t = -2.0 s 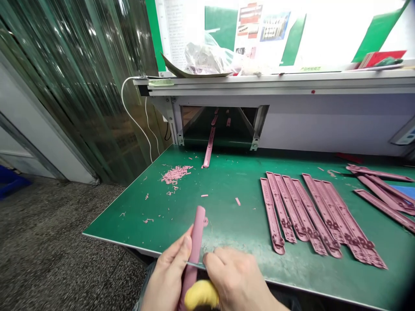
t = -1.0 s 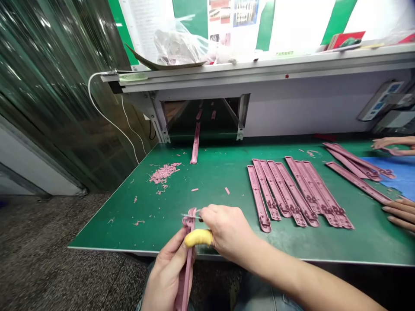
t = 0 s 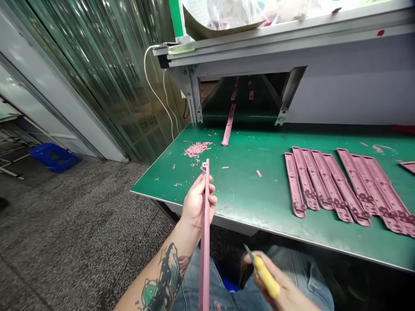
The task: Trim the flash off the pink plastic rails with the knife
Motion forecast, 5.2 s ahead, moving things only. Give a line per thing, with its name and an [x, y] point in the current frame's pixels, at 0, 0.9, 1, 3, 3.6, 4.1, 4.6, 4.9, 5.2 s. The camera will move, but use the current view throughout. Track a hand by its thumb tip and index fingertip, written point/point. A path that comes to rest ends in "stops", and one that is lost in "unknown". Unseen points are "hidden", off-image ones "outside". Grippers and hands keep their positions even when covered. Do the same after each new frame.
pink plastic rail: [206, 233] [207, 216] [218, 214] [195, 211] [168, 192] [159, 171] [213, 214] [190, 189] [191, 184]
red-handled trimming knife: [255, 263] [240, 264] hidden [258, 206] [230, 238] [247, 233] [270, 215] [260, 224] [250, 222]
left hand: [205, 175]/[207, 173] [212, 176]/[213, 170] [221, 187]/[223, 182] [197, 209]/[196, 196] [208, 215]/[193, 181] [172, 186]/[167, 162] [224, 208]/[234, 185] [198, 208]/[228, 206] [209, 213]/[239, 206]
right hand: [258, 277]/[248, 273] [235, 260]/[233, 243] [236, 233]/[238, 209] [254, 213]/[248, 207] [234, 238]/[227, 240] [230, 240]/[227, 228] [272, 221]/[260, 236] [255, 232]/[244, 221] [247, 219]/[251, 229]

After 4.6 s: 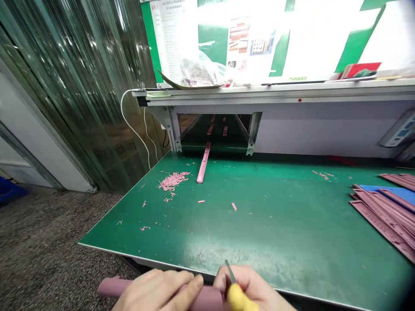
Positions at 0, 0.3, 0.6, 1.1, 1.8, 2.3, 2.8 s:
pink plastic rail: [165, 294] [147, 250] [146, 247] [149, 248] [153, 250] [172, 260] hidden
red-handled trimming knife: [233, 280] [226, 292] [216, 289] [220, 285] [218, 291] hidden hidden
left hand: [180, 282]/[192, 246] [155, 277]/[192, 269] [163, 289]/[200, 272] unknown
right hand: [231, 297]/[226, 310] outside/[211, 286] [210, 289]/[219, 296] [215, 295]/[219, 286] [209, 305]/[212, 289] [207, 309]/[192, 280] unknown

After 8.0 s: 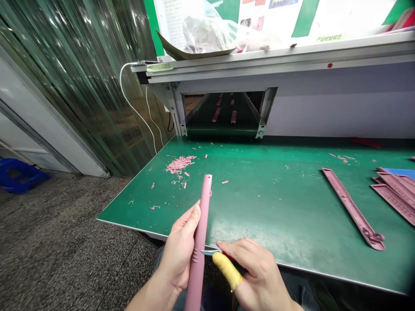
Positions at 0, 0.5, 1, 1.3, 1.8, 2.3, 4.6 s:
pink plastic rail: [200, 242] [218, 241] [218, 239] [207, 237] [209, 249] [180, 246] [152, 230]
red-handled trimming knife: [222, 253] [251, 203] [255, 203] [243, 214] [225, 224] [212, 297] [249, 238]
left hand: [203, 206]/[206, 199] [218, 224]/[220, 217] [216, 230]/[223, 231] [216, 228]/[213, 220] [212, 229]/[212, 216] [183, 189]/[184, 183] [144, 244]/[155, 212]
right hand: [220, 262]/[214, 249] [244, 201]/[239, 194] [252, 208]/[245, 197] [236, 218]/[230, 216] [211, 237]/[227, 240] [213, 293]/[209, 299] [241, 243]/[233, 234]

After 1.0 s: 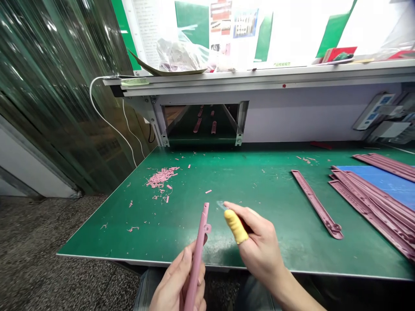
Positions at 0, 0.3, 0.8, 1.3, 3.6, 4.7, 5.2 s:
pink plastic rail: [198, 257] [189, 255] [190, 269] [160, 271] [123, 260] [48, 234] [150, 271]
red-handled trimming knife: [232, 213] [223, 225] [207, 238] outside [230, 249] [212, 266] [229, 271]
left hand: [195, 248]/[204, 247] [196, 245]/[196, 234] [193, 246]/[193, 232] [163, 206]/[164, 199] [111, 281]/[128, 238] [73, 278]/[107, 225] [170, 286]/[186, 266]
right hand: [230, 219]/[223, 208] [215, 232]/[211, 229] [191, 255]/[209, 255] outside [222, 256]/[215, 248] [196, 284]/[193, 274] [196, 295]/[200, 294]

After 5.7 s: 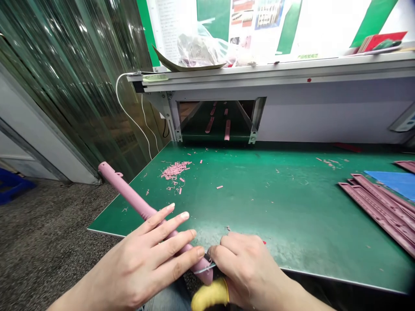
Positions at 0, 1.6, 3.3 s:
pink plastic rail: [156, 221] [193, 235] [185, 229]
red-handled trimming knife: [217, 264] [249, 223] [211, 297]
left hand: [173, 265]/[203, 255] [188, 260]/[191, 244] [193, 209]/[190, 200]
right hand: [201, 283]/[218, 268] [238, 231]/[230, 233] outside/[199, 294]

